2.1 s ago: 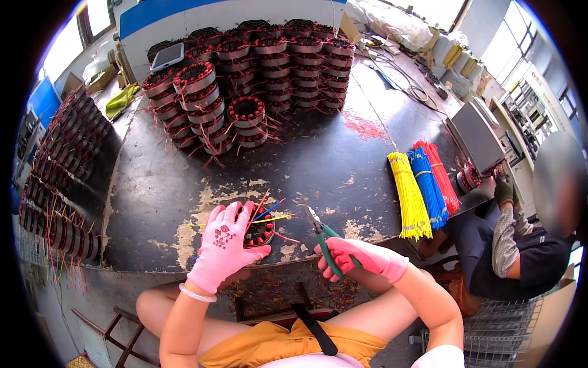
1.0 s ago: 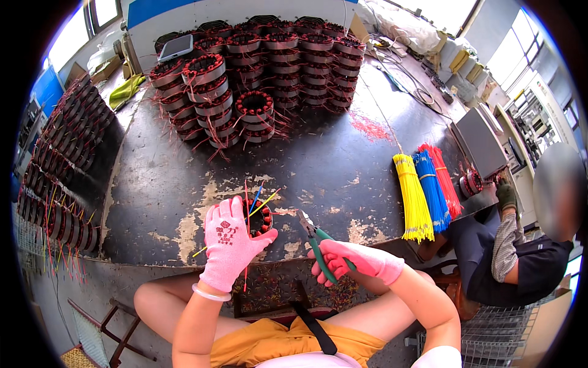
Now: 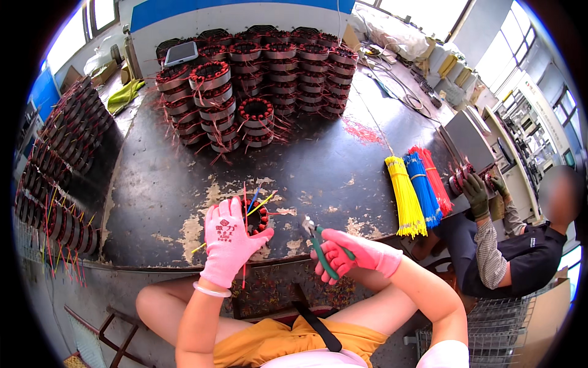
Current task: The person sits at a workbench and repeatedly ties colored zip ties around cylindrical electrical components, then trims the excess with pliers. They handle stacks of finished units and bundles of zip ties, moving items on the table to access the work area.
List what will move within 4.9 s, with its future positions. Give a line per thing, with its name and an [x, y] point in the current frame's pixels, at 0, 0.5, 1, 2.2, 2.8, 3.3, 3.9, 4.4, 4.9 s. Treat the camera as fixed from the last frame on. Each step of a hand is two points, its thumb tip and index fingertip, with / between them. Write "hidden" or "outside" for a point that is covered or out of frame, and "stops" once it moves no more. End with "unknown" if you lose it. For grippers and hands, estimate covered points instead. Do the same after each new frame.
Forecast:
green-handled cutting pliers: [318, 239] [199, 178] [189, 182] stops
red-wound stator with colored leads: [250, 220] [156, 237] [151, 237] [24, 213] [33, 216] stops
red-wound stator ring: [256, 112] [256, 112] [256, 112] [256, 112] [256, 112] [256, 112] [256, 112] [263, 112] [270, 222]
left hand: [266, 234]/[234, 198] [171, 248]/[144, 220] [161, 256]/[134, 227] [45, 208]/[27, 195] [53, 212]/[40, 199] [52, 204]/[38, 198] [75, 182]/[59, 160] [241, 243]/[231, 216] [248, 254]/[245, 224]
right hand: [325, 231]/[317, 259] [200, 193]/[222, 171] [269, 261]/[252, 227] [308, 214]/[303, 187] [309, 213]/[304, 187] [309, 213]/[304, 187] [308, 209]/[305, 186] [255, 126]/[260, 109] [285, 238]/[276, 226]

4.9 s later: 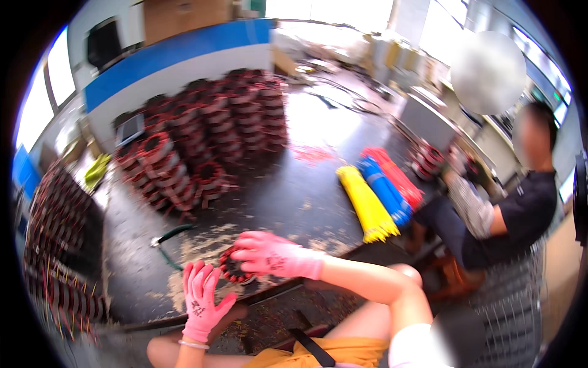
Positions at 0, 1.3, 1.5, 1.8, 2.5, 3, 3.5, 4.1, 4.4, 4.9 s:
red-wound stator ring: [238, 264] [249, 282] [253, 277] [248, 287] [251, 289] [254, 289] hidden hidden hidden hidden
yellow lead wire: hidden [359, 221] [200, 299] [230, 279] [232, 281] [232, 285] [220, 290] stops
left hand: [229, 295]/[217, 271] [261, 297]/[248, 280] [268, 298]/[279, 292] [251, 272]/[255, 262] [253, 271]/[257, 258] [254, 273]/[255, 264] [263, 275]/[261, 268] stops
right hand: [258, 275]/[245, 266] [365, 271]/[369, 277] [287, 310]/[299, 307] [273, 292]/[277, 287] [258, 266]/[263, 273] [278, 272]/[274, 267] [273, 265]/[269, 260] [276, 274]/[269, 255] [276, 271]/[276, 278] [270, 269]/[278, 265]

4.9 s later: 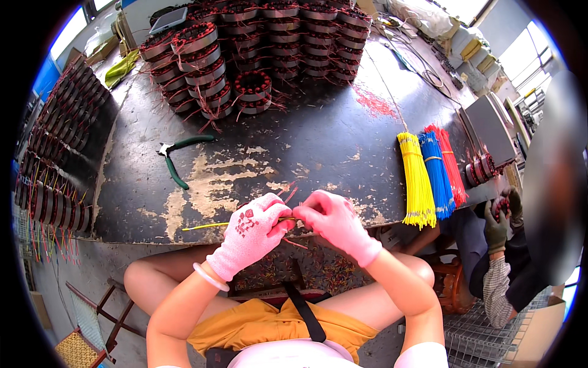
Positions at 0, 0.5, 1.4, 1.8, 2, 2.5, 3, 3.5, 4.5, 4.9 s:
yellow lead wire: [230, 224] [232, 223] [234, 223] [234, 223] [233, 223] [233, 223] [231, 224] [246, 230] [251, 219] [252, 222]
left hand: [286, 224]/[287, 215] [288, 224]/[290, 217] [291, 229]/[291, 220] [291, 228]/[291, 220] [292, 229]/[291, 221] [289, 227]/[292, 219] [289, 228]/[291, 220] [265, 217]/[275, 207] [256, 208]/[265, 195] [262, 209]/[269, 194]
right hand: [295, 214]/[304, 212] [305, 221]/[306, 218] [325, 244]/[331, 243] [301, 220]/[301, 226] [303, 222]/[311, 218] [306, 226]/[308, 222] [318, 213]/[314, 223] [300, 229]/[293, 217] [438, 212]/[431, 223] [463, 228]/[455, 235]

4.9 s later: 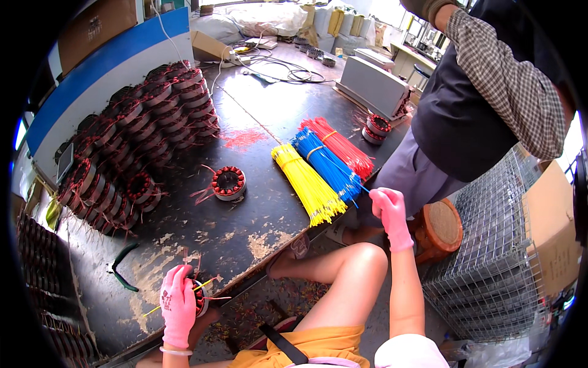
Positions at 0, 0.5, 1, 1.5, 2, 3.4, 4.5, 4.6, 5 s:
red-wound stator ring: [196, 297] [183, 302] [202, 297] hidden hidden hidden hidden hidden hidden
yellow lead wire: [184, 295] [141, 305] stops
blue lead wire: [356, 182] [181, 289] [174, 302] [158, 311] [167, 313] [166, 306] stops
left hand: [186, 283]/[185, 269] [180, 295]/[173, 285] [195, 280]/[188, 267] [198, 283]/[198, 275] [211, 283]/[204, 275] [214, 283]/[211, 277] stops
right hand: [369, 192]/[366, 204] [223, 265]/[224, 263] [209, 275]/[208, 271] [213, 270]/[208, 266] [210, 269]/[208, 266] [223, 280]/[218, 272] [229, 280]/[218, 267] [224, 276]/[223, 276] [219, 275]/[223, 275]

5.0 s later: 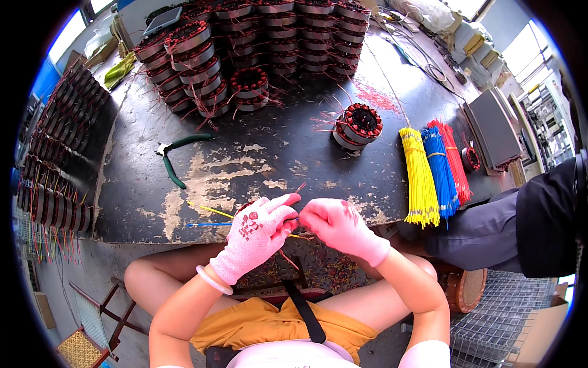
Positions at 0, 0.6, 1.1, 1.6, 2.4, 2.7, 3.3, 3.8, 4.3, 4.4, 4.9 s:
red-wound stator ring: hidden hidden hidden hidden [266, 226] [260, 229] [253, 222] [261, 223] [261, 219] [261, 218] [269, 228]
blue lead wire: [230, 224] [231, 224] [235, 225] [232, 222] [279, 224] [222, 221] stops
red lead wire: hidden hidden hidden hidden hidden hidden hidden [475, 186] [222, 226] [220, 227] [217, 226]
left hand: [289, 224]/[291, 217] [289, 226]/[291, 220] [284, 227]/[290, 219] [289, 227]/[291, 220] [265, 216]/[273, 200] [268, 211]/[276, 192] [259, 208]/[267, 192] [266, 209]/[274, 191] [314, 250]/[332, 238] [292, 256]/[307, 246] [265, 204]/[272, 187]
right hand: [301, 219]/[302, 221] [305, 221]/[301, 229] [309, 231]/[312, 220] [305, 223]/[311, 218] [292, 216]/[298, 213] [318, 207]/[320, 204] [459, 185]/[461, 189] [483, 201]/[483, 207] [343, 261]/[353, 256] [329, 263]/[335, 258] [296, 207]/[298, 205]

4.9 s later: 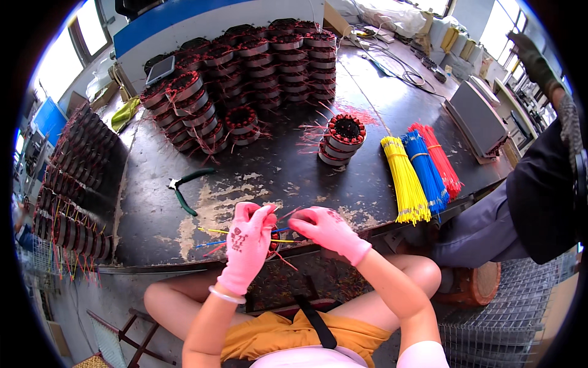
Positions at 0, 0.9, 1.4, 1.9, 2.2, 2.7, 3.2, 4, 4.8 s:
red lead wire: [227, 244] [229, 242] [237, 240] stops
left hand: [267, 222]/[271, 206] [277, 230]/[279, 225] [289, 235]/[288, 228] [290, 234]/[289, 228] stops
right hand: [294, 222]/[297, 222] [296, 226]/[293, 221] [293, 221]/[292, 219] [301, 234]/[292, 217] [302, 234]/[302, 237] [297, 225]/[303, 226] [306, 232]/[303, 233] [305, 236]/[304, 221] [302, 233]/[302, 231]

